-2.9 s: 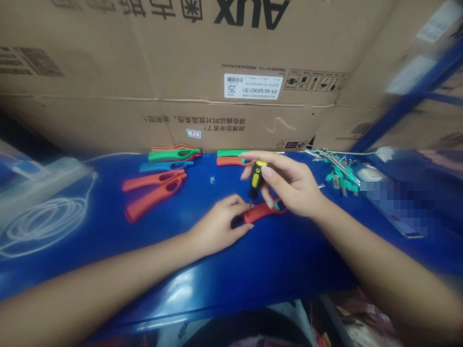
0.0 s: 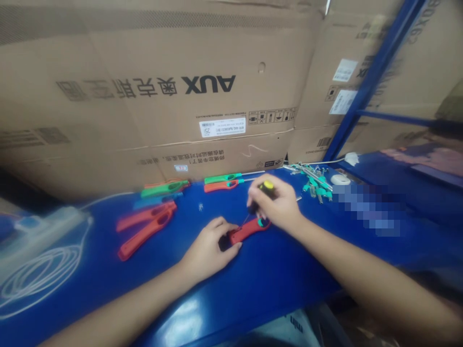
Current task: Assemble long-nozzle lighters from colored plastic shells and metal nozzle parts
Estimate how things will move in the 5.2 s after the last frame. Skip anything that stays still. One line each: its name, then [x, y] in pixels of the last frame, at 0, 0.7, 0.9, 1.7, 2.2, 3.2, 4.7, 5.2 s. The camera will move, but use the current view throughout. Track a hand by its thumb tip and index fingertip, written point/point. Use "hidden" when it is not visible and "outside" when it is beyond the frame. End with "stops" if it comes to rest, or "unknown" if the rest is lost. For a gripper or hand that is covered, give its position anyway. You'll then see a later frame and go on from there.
yellow and black screwdriver: [259, 199] hidden hidden [298, 192] stops
red long-nozzle lighter: [251, 228] [253, 227] [245, 227] [229, 201] [226, 181] [226, 175] stops
green plastic shell half: [163, 192] [163, 192] [163, 192] [163, 192] [163, 192] [163, 192] [209, 208] [219, 233]
green plastic shell half: [163, 189] [163, 189] [163, 189] [163, 189] [163, 189] [163, 189] [209, 205] [220, 229]
left hand: [238, 242]/[242, 230] [240, 242]/[240, 226] [227, 237]/[231, 229] [219, 207]/[216, 207] [217, 178]/[215, 179] [216, 178]/[214, 172] [214, 212]/[211, 216] [232, 243]/[232, 242]
right hand: [248, 190]/[252, 194] [281, 189]/[283, 183] unknown

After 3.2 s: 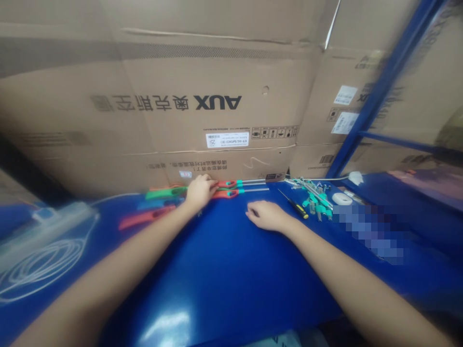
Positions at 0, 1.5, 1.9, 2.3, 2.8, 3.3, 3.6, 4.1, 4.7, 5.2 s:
green plastic shell half: [165, 195] [206, 216] [212, 240] [215, 234] [213, 238] [213, 238] [216, 236] [216, 230] stops
green plastic shell half: [165, 192] [206, 212] [213, 236] [215, 230] [213, 234] [214, 231] [220, 222] [220, 257] [219, 254] [218, 247]
left hand: [217, 187]/[215, 180] [211, 220]/[208, 224] [225, 252]/[225, 252] [214, 246]/[217, 224] [214, 245]/[215, 235] [214, 246]/[215, 232] [212, 245]/[212, 224] [209, 240]/[215, 224] [215, 254]/[223, 240] [210, 245]/[218, 240]
right hand: [248, 214]/[254, 219] [232, 224]/[225, 209] [228, 252]/[224, 244] [236, 243]/[235, 245] [229, 249]/[238, 246] [231, 236]/[237, 237] [239, 216]/[241, 221] [234, 240]/[238, 247] [236, 242]/[238, 241] [236, 239]/[238, 239]

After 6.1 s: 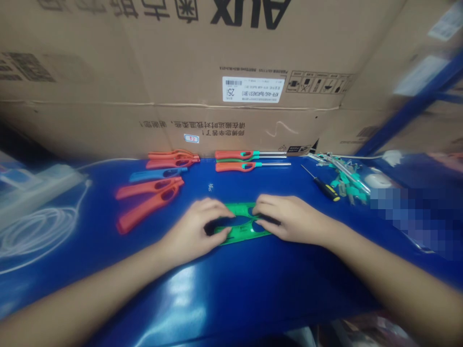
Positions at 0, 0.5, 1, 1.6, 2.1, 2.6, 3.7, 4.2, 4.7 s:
metal nozzle with wires: hidden hidden hidden hidden [344, 166] [332, 163] [328, 161] [331, 158] [327, 160]
left hand: [229, 227]/[237, 219] [235, 243]/[243, 225] [237, 242]/[244, 226] [235, 241]/[243, 227] [235, 240]/[242, 228] [231, 242]/[239, 229] [227, 244]/[236, 232] stops
right hand: [258, 222]/[255, 218] [256, 222]/[255, 219] [339, 167]/[339, 165] [341, 173]/[344, 174] [337, 165]/[340, 164] [341, 175]/[340, 170] [322, 164]/[326, 158] [337, 161]/[335, 162] [325, 163]/[329, 160]

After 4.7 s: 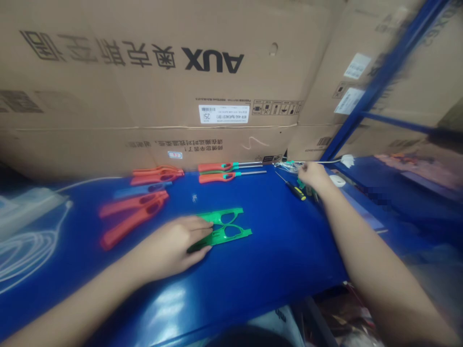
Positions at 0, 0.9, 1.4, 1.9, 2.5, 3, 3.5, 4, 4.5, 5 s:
metal nozzle with wires: [295, 167] [293, 164] [291, 163] [291, 165] [293, 155] [246, 201] [225, 231] [225, 239] [232, 227] [233, 222]
left hand: [209, 246]/[217, 235] [245, 208]/[250, 201] unknown
right hand: [293, 169]/[297, 167] [294, 164]/[297, 170] [293, 164]/[295, 170] [294, 171]/[297, 167] [296, 156]/[294, 163] [246, 205]/[244, 205] [230, 235]/[226, 236] [232, 240]/[228, 236] [234, 230]/[234, 227] [237, 225]/[236, 224]

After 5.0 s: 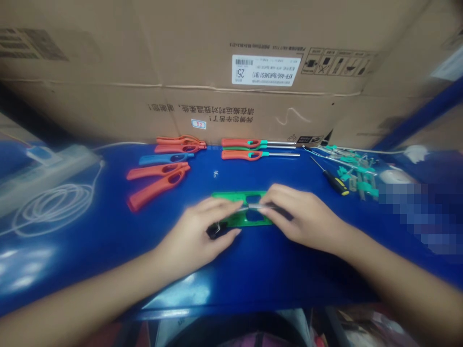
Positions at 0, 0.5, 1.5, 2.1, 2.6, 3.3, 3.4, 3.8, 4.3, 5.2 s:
metal nozzle with wires: [259, 206] [272, 210] [269, 214] [260, 208] [252, 214] [250, 223] [249, 223] [258, 216] [265, 215] [269, 216]
left hand: [236, 229]/[247, 206] [232, 219]/[239, 210] [227, 218]/[233, 216] [227, 216]/[239, 204] [238, 223]/[244, 221] [241, 229]/[244, 227] [242, 229]/[245, 228] [249, 227]/[250, 223] [257, 217]/[259, 220] [264, 219]/[262, 223]
right hand: [263, 210]/[262, 209] [275, 213]/[275, 218] [272, 216]/[272, 218] [268, 212]/[265, 211] [266, 221]/[259, 213] [269, 228]/[258, 222] [269, 229]/[258, 224] [266, 217]/[262, 217] [273, 216]/[268, 219] [277, 213]/[279, 220]

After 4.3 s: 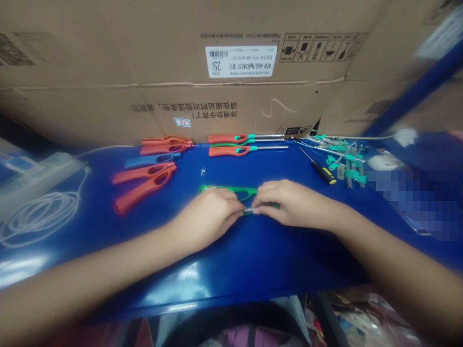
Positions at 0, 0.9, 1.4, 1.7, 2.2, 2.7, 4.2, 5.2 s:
green plastic shell half: [222, 213] [222, 213] [222, 213] [222, 213] [222, 213] [222, 213] [215, 220] [216, 221]
metal nozzle with wires: [250, 210] [255, 210] [256, 213] [255, 215] [248, 209] [245, 210] [260, 214] [263, 212]
left hand: [243, 213]/[245, 216] [249, 214]/[249, 218] [250, 220]/[249, 220] [250, 222]/[250, 218] [215, 208]/[221, 198] [213, 211]/[223, 201] [214, 218]/[219, 222] [217, 228]/[224, 212]
right hand: [258, 210]/[254, 213] [263, 207]/[266, 213] [266, 211]/[273, 221] [265, 215]/[267, 222] [248, 213]/[243, 211] [245, 214]/[246, 217] [243, 226]/[242, 226] [239, 220]/[235, 216]

